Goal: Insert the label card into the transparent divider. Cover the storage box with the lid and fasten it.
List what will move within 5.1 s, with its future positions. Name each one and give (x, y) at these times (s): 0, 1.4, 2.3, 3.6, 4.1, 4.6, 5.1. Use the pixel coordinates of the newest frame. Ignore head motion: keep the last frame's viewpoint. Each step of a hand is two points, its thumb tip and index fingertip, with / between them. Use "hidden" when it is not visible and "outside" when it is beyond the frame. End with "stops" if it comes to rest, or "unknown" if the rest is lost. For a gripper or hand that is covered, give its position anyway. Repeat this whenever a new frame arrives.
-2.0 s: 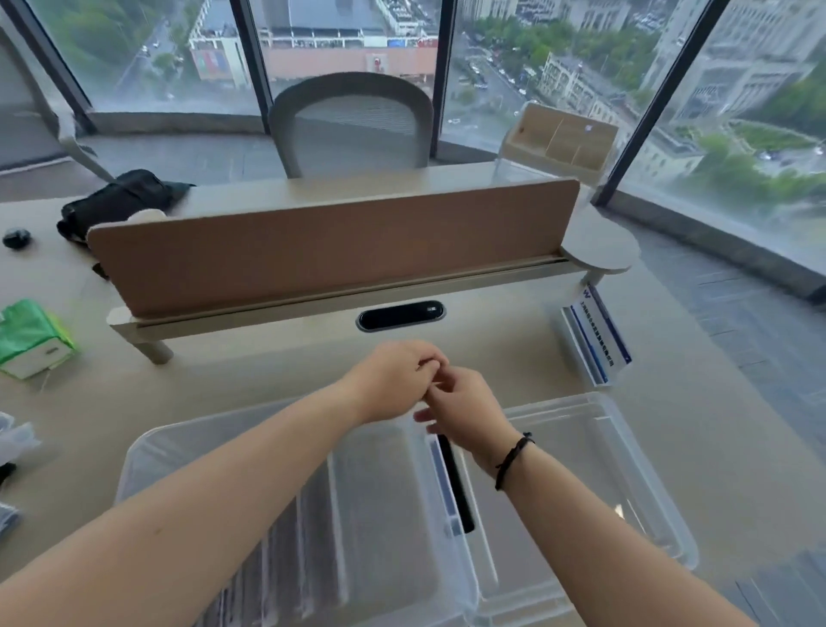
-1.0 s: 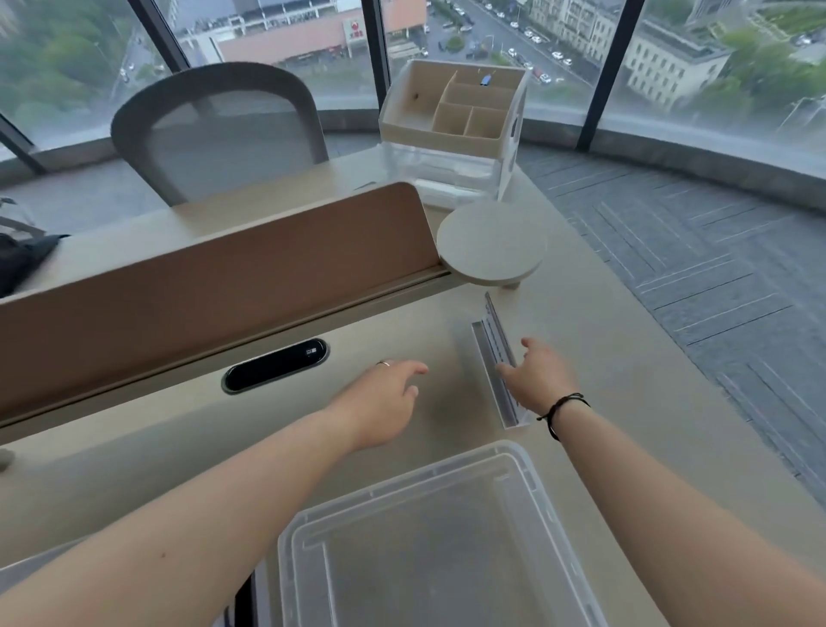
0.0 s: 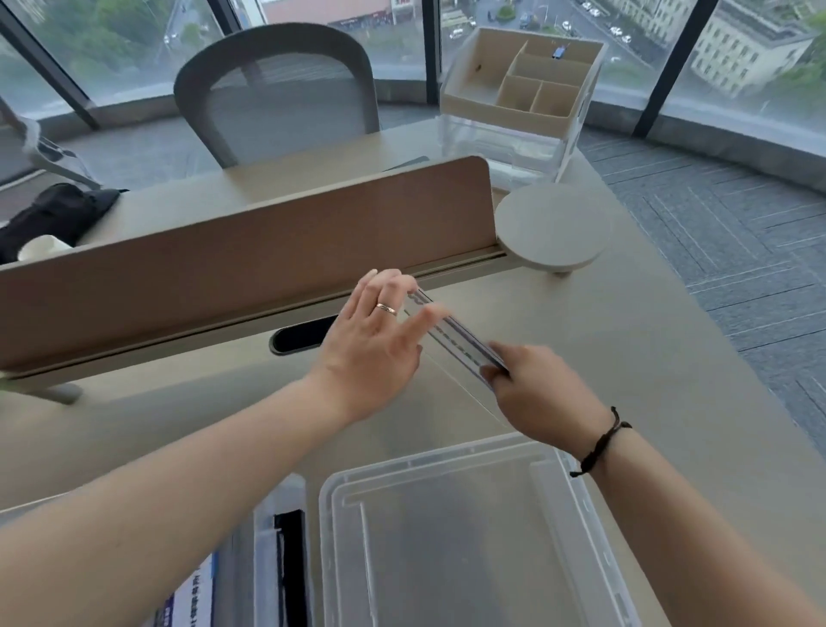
clear acrylic label holder with blue and white card: (457, 344) (175, 617) (233, 577) (209, 609) (199, 610) outside outside
clear plastic box lid: (465, 549) (465, 549) (465, 549) (465, 549) (465, 549) (465, 549) (458, 584)
left hand: (407, 344)/(434, 308) (145, 541)/(144, 566) (208, 535)/(234, 526) (202, 526)/(215, 522) (199, 522)/(211, 525) (274, 496)/(294, 496) (446, 483)/(451, 459)
right hand: (489, 363)/(495, 378) outside outside/(219, 603) outside/(226, 605) outside/(226, 604) (190, 605)/(195, 592) (554, 529)/(555, 523)

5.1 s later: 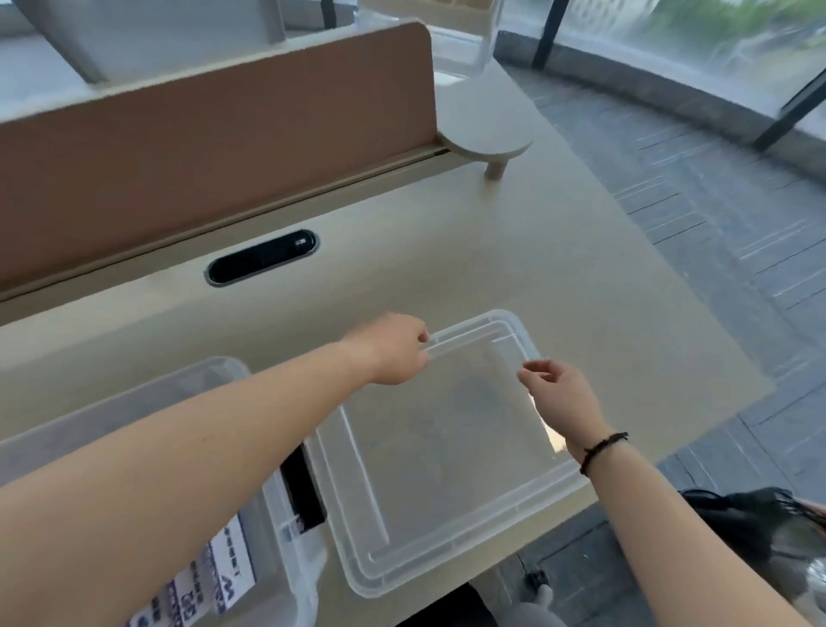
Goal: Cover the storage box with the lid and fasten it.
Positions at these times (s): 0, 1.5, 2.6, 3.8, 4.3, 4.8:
clear acrylic label holder with blue and white card: (230, 558) (230, 558) (230, 558) (230, 558) (217, 469) (221, 466)
clear plastic box lid: (445, 446) (368, 346) (37, 597) (113, 557) (129, 512) (139, 508)
clear plastic storage box with black latches: (161, 543) (161, 543) (161, 543) (138, 557) (151, 517) (152, 518)
left hand: (429, 352)/(427, 337) (364, 203)/(357, 219) outside outside outside outside
right hand: (523, 373)/(522, 371) (302, 252)/(328, 222) (228, 502)/(233, 519) (255, 446)/(275, 471) (263, 413)/(276, 416) (266, 409)/(307, 404)

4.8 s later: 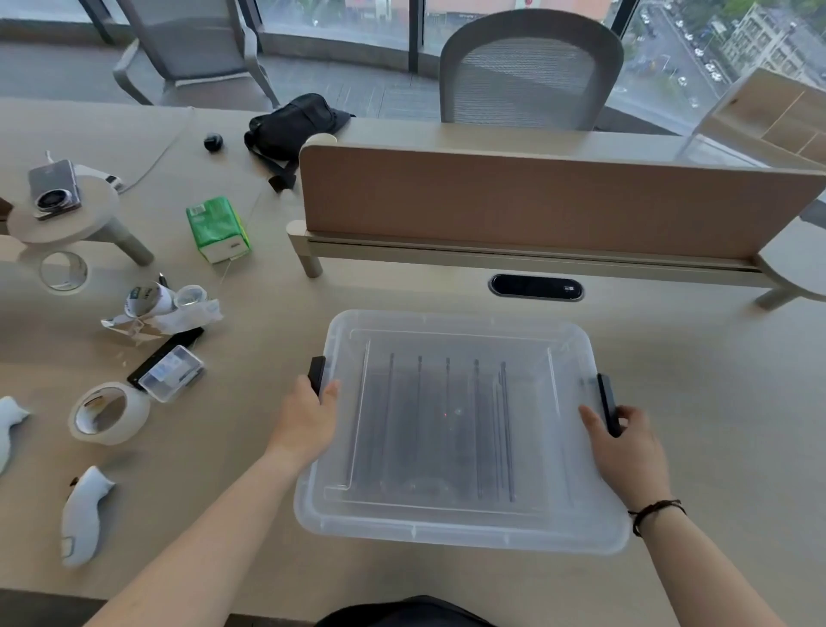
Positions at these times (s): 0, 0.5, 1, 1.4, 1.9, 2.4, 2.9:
left hand: (333, 379)/(321, 393) (329, 378)/(314, 392) (330, 380)/(314, 389) (337, 380)/(308, 376) (386, 383)/(361, 343) (379, 382)/(351, 337) (380, 381)/(361, 339)
right hand: (584, 408)/(604, 421) (591, 395)/(602, 421) (596, 399)/(603, 424) (583, 396)/(603, 414) (525, 398)/(550, 363) (565, 393)/(596, 359) (565, 393)/(597, 362)

